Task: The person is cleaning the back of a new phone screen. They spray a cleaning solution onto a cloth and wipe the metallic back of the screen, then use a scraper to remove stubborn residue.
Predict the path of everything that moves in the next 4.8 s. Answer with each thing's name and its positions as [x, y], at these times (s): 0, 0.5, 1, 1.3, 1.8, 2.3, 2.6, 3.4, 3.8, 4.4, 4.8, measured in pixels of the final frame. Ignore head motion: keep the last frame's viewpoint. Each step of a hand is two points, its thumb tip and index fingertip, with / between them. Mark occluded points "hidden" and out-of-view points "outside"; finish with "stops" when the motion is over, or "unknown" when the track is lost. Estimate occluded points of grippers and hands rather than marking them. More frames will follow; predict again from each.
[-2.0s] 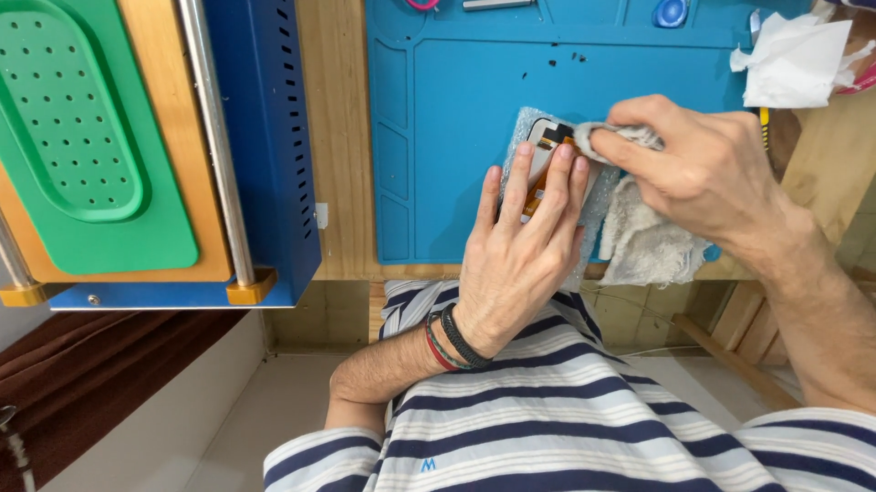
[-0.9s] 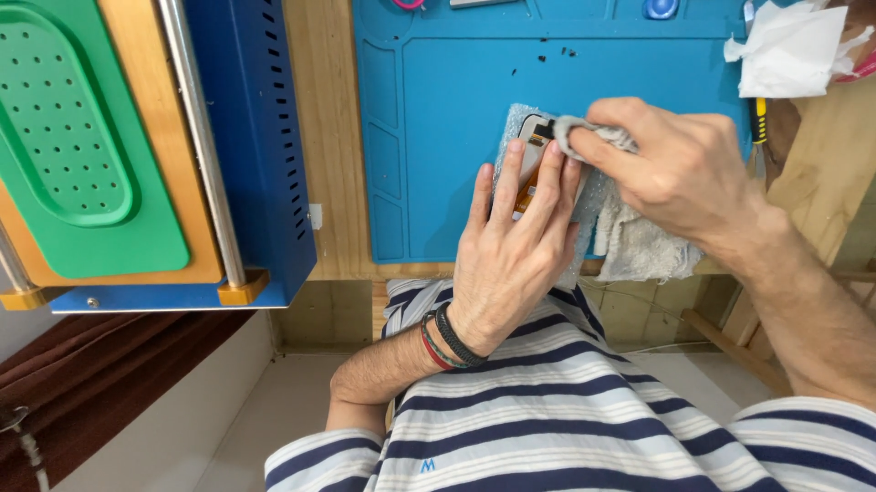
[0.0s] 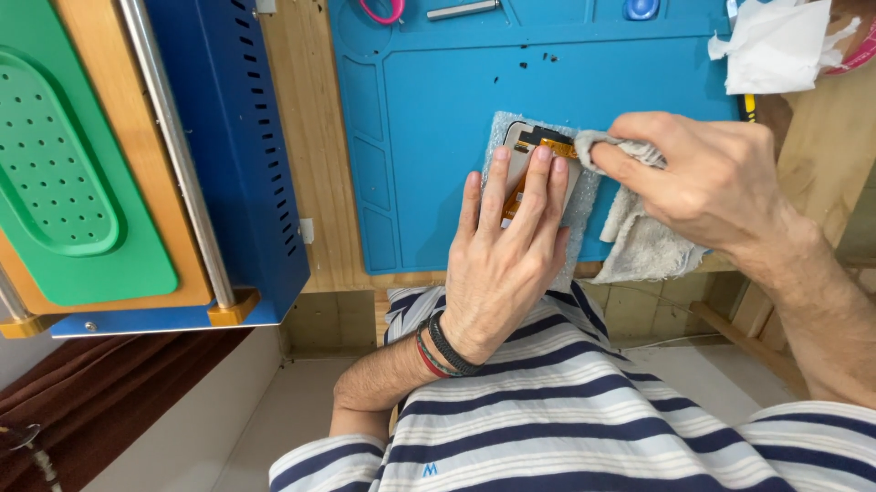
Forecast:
grey-white cleaning cloth: [639, 219] [618, 217] [626, 208] [620, 213] [625, 209] [612, 217] stops
right hand: [639, 123]/[602, 149] [591, 115]/[558, 134] [611, 115]/[567, 129] [594, 116]/[556, 129] [602, 123]/[569, 135] [586, 120]/[549, 139] [590, 114]/[552, 134] [591, 115]/[559, 137] [555, 107]/[535, 130] [551, 114]/[540, 131] [561, 110]/[552, 130]

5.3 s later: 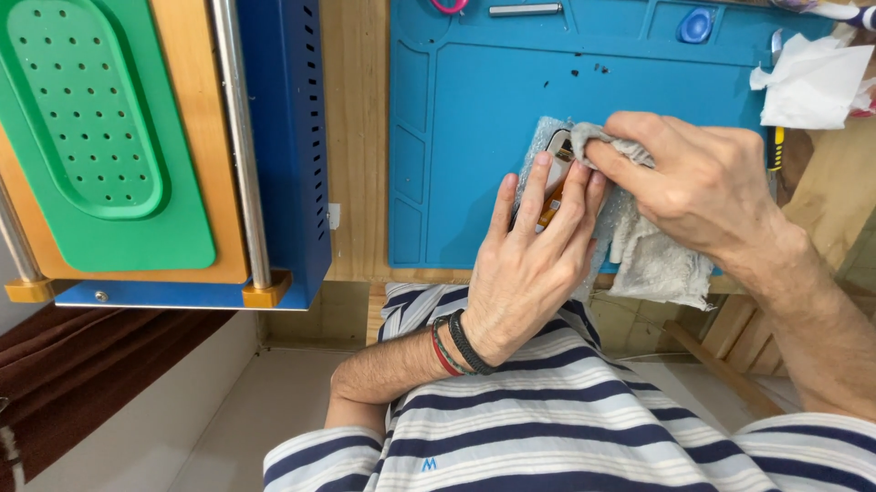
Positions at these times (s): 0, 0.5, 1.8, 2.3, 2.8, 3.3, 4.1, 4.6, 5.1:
grey-white cleaning cloth: [646, 230] [648, 233] [647, 236] [647, 235] [649, 233] [653, 226] [651, 228] [682, 169] [652, 194]
right hand: [623, 127]/[591, 146] [602, 131]/[582, 153] [603, 127]/[578, 143] [609, 129]/[577, 140] [620, 128]/[586, 139] [630, 126]/[586, 138] [615, 122]/[579, 137] [634, 99]/[662, 39] [558, 127]/[575, 73]

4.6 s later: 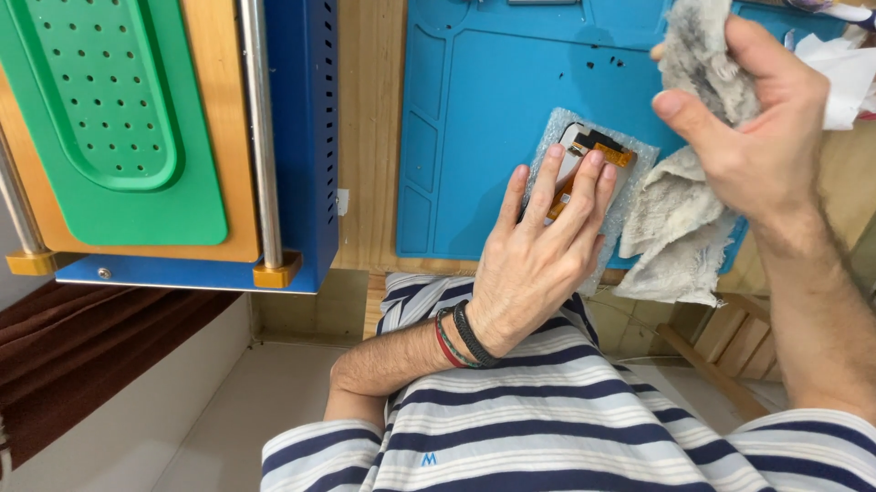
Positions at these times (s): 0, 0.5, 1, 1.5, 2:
grey-white cleaning cloth: [688, 167] [659, 190] [666, 181] [687, 191] [670, 216]
phone screen with orange flex cable: [561, 201] [558, 204] [558, 204] [567, 206] [573, 224]
left hand: [599, 223]/[611, 168] [601, 223]/[609, 170] [599, 223]/[612, 169] [589, 221]/[616, 188] [578, 130]/[582, 147]
right hand: [643, 96]/[673, 37] [566, 122]/[586, 67] [607, 87]/[620, 53] [669, 114]/[720, 94] [656, 155]/[699, 136]

